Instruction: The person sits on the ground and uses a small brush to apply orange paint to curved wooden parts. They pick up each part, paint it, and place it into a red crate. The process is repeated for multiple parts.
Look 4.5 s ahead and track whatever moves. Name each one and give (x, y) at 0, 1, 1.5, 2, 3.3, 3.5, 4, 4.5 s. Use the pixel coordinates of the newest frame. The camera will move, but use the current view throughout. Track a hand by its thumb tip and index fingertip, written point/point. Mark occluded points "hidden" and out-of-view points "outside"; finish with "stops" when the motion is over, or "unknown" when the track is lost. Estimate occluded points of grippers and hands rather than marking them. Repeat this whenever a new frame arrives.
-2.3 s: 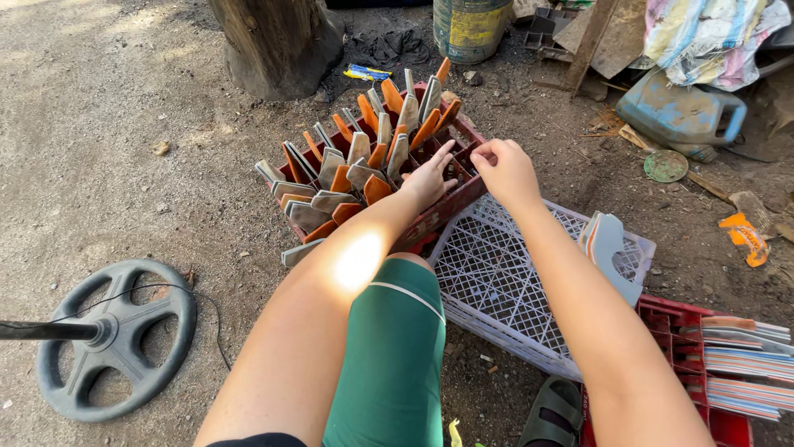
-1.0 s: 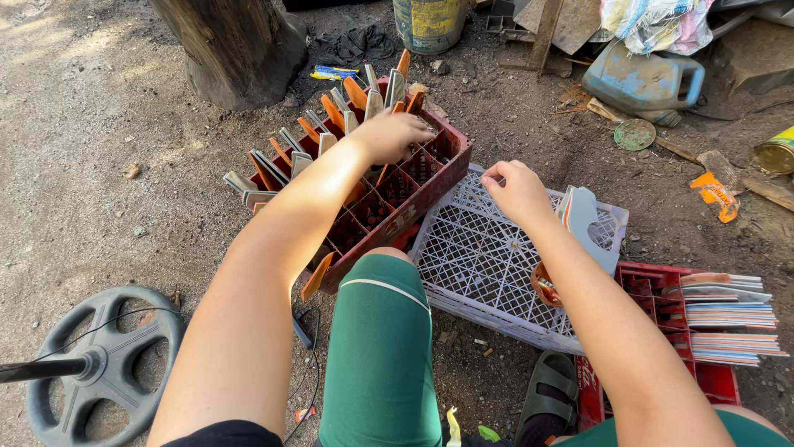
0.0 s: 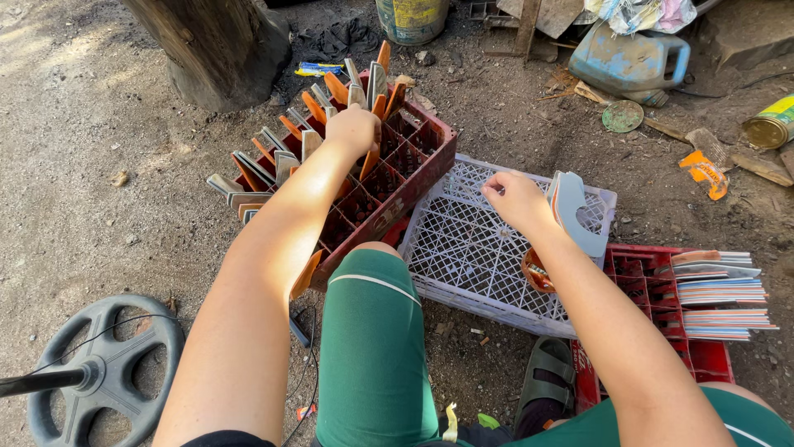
left hand: (369, 150)/(374, 142) (369, 153)/(378, 148) (359, 141)/(361, 131) (361, 133)/(361, 129) (364, 145)/(363, 142) (372, 149)/(382, 138) (363, 148)/(331, 91) (382, 158)/(370, 105)
right hand: (483, 191)/(488, 190) (499, 203)/(502, 202) (503, 206)/(506, 205) (503, 207)/(506, 207) (444, 175)/(446, 172) (401, 160)/(396, 152) (383, 164)/(377, 152) (468, 146)/(467, 136)

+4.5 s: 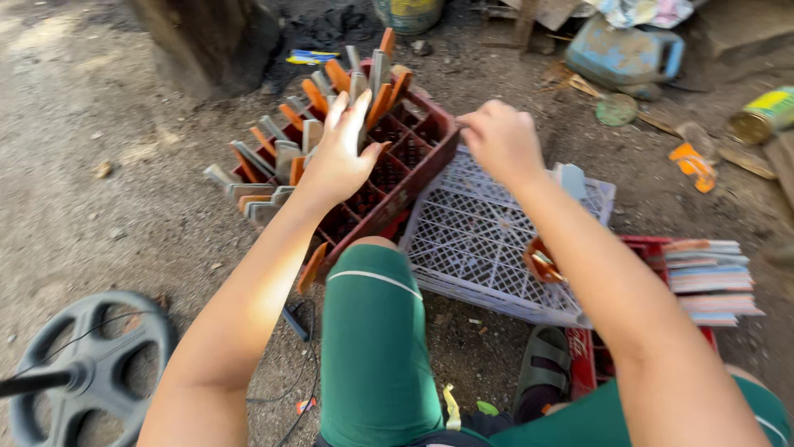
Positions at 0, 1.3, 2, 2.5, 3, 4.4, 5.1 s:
stack of grey and orange curved pieces: (571, 183) (542, 176) (560, 197) stops
light grey curved piece: hidden hidden (442, 214) (448, 190) (461, 198) (508, 230) (515, 231)
grey curved piece: hidden hidden (482, 216) (480, 223) (578, 298) stops
small brush with blue handle: hidden hidden (567, 284) (567, 284) (567, 284) (559, 266) (560, 265)
left hand: (379, 149)/(367, 93) (482, 202)/(472, 181) (449, 217)/(450, 227) (444, 200)/(447, 200) (468, 218)/(449, 194) (505, 254)/(493, 214) (515, 256)/(497, 217)
right hand: (466, 136)/(465, 126) (559, 189)/(539, 185) (479, 225)/(479, 227) (459, 253)/(477, 234) (568, 254)/(578, 237) (558, 270)/(567, 268) (560, 273)/(564, 273)

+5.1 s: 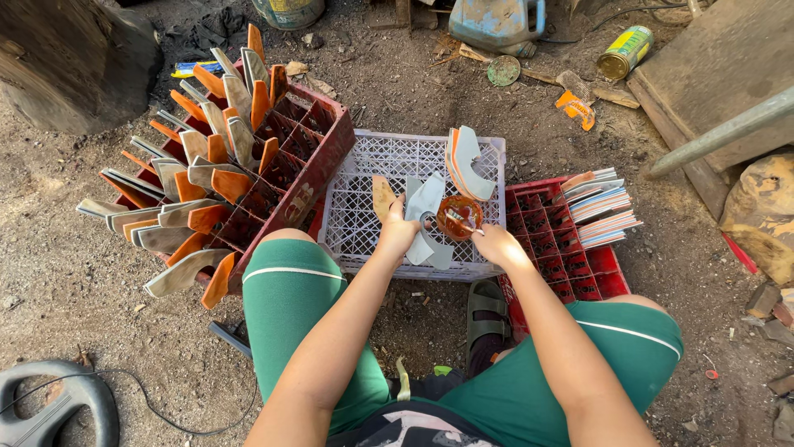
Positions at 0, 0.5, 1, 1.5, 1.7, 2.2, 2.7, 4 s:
light grey curved piece: (423, 202) (410, 194) (395, 191) (405, 195) (408, 194) (406, 192) (403, 185) (415, 199)
small brush with blue handle: (466, 225) (459, 229) (442, 210) (436, 211) (432, 211) (426, 218) stops
left hand: (427, 225)/(406, 193) (408, 217)/(390, 189) (397, 216)/(384, 183) (401, 217)/(382, 186) (406, 220)/(387, 190) (409, 217)/(384, 189) (406, 213)/(384, 179) (412, 197)/(400, 177)
right hand: (477, 233)/(483, 233) (474, 221)/(475, 232) (454, 198)/(459, 210) (453, 196)/(464, 187) (447, 203)/(455, 191) (425, 223)/(437, 185) (470, 199)/(474, 177) (440, 256)/(427, 213)

